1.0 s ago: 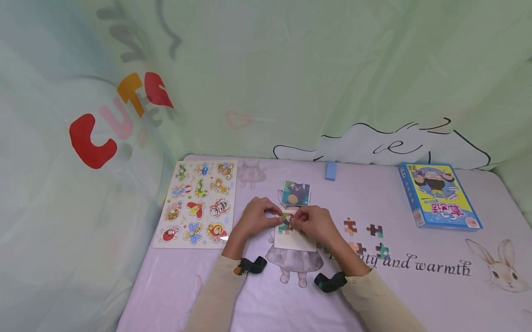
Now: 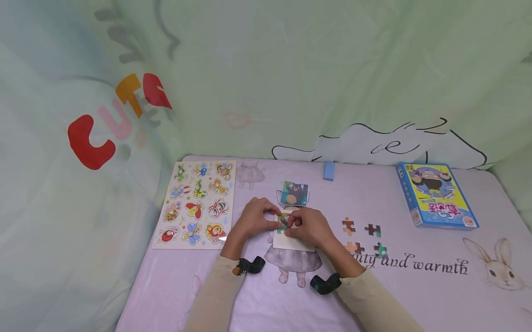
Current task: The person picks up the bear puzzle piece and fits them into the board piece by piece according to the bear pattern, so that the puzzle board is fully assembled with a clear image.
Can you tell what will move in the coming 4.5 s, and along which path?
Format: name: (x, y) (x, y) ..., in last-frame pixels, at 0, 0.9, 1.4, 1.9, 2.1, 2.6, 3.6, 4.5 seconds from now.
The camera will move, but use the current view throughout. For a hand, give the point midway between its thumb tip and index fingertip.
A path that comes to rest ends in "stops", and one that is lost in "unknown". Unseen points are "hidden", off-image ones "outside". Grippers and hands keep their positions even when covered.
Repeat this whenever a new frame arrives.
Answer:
brown bear body puzzle piece: (348, 226) (348, 226) (348, 226) (348, 226) (348, 226) (348, 226) (349, 226) (320, 224)
right hand: (299, 230) (301, 228) (303, 225) (331, 217) (340, 217) (354, 220) (364, 227) (335, 222)

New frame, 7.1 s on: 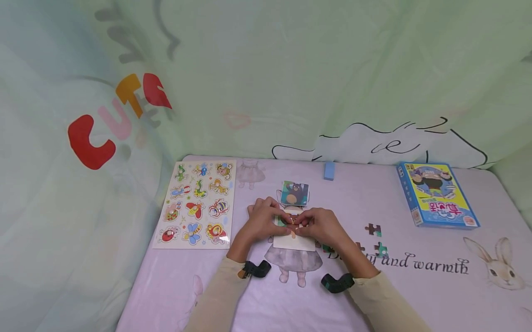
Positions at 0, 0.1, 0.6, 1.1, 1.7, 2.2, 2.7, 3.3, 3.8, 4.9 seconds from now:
dark brown and green puzzle piece: (373, 230) (373, 230) (373, 230) (373, 230) (373, 230) (373, 230) (373, 230) (373, 228) (373, 228) (356, 228)
right hand: (308, 227) (308, 227) (307, 226) (306, 225) (308, 226) (334, 218) (376, 220) (385, 228) (383, 229) (366, 226)

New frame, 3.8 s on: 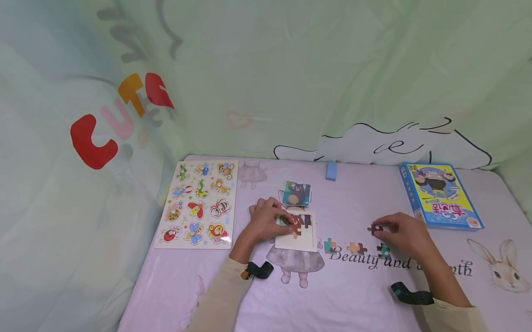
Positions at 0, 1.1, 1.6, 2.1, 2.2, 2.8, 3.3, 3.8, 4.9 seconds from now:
dark brown and green puzzle piece: (376, 229) (359, 229) (331, 231) (312, 229) (309, 229) stops
right hand: (385, 230) (369, 227) (346, 228) (328, 226) (326, 226) (321, 226) (321, 226) (321, 225) (315, 229)

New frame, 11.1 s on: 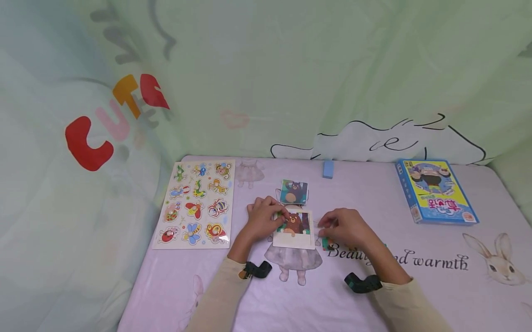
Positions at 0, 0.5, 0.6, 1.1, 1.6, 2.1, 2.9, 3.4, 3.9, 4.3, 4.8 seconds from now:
teal corner puzzle piece: (327, 243) (327, 242) (327, 242) (322, 238) (303, 234) (291, 233) (287, 232) (285, 232) (284, 235) stops
right hand: (330, 230) (337, 240) (338, 240) (335, 234) (316, 229) (306, 229) (301, 228) (302, 228) (300, 230) stops

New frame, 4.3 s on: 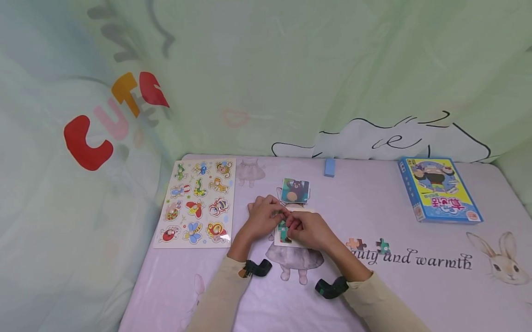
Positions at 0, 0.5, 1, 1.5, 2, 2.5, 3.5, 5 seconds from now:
left hand: (298, 215) (297, 215) (298, 216) (297, 224) stops
right hand: (301, 230) (298, 231) (298, 230) (301, 230) (301, 227) (299, 224) (339, 224) (362, 243)

